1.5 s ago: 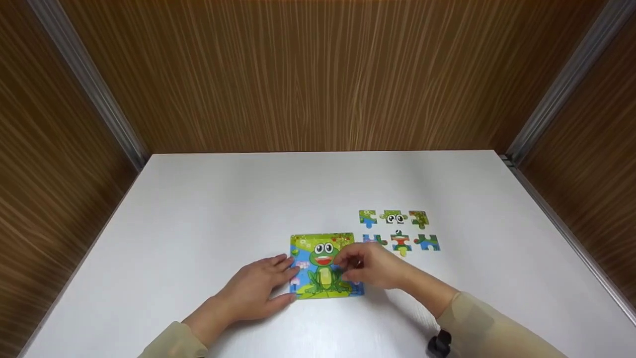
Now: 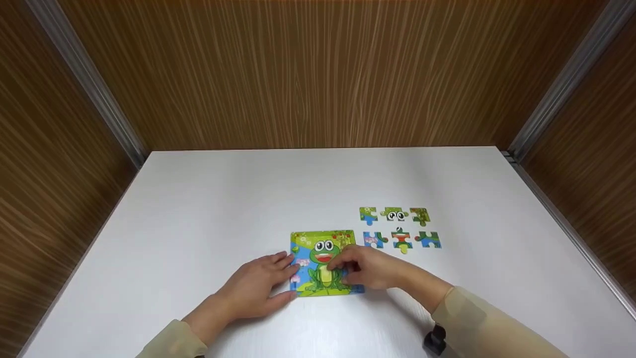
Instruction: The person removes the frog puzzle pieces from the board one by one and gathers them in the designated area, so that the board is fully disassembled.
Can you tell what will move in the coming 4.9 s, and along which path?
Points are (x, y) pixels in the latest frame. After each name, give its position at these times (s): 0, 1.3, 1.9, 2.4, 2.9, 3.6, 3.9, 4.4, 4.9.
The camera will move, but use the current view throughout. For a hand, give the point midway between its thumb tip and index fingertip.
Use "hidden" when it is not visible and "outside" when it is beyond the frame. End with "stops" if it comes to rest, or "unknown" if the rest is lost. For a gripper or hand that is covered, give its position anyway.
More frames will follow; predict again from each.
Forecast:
frog belly puzzle piece: (326, 278) (328, 277) (325, 277) (326, 277) (325, 275) (332, 265) (350, 258) (388, 259) (408, 266)
right hand: (340, 274) (340, 273) (340, 274) (340, 271) (339, 269) (347, 260) (365, 255) (405, 257) (423, 263)

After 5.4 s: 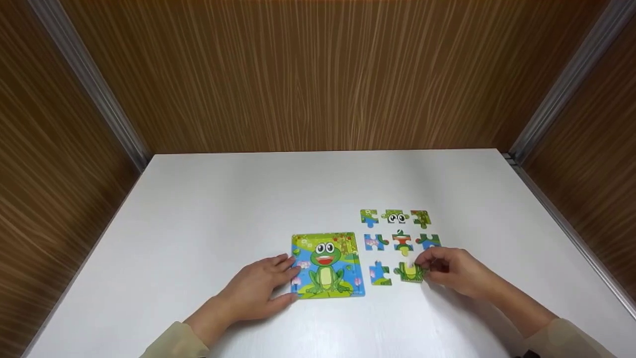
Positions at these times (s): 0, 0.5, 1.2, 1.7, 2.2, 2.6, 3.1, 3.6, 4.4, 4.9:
right hand: (425, 269) (424, 266) (382, 256) (350, 269) (346, 278) stops

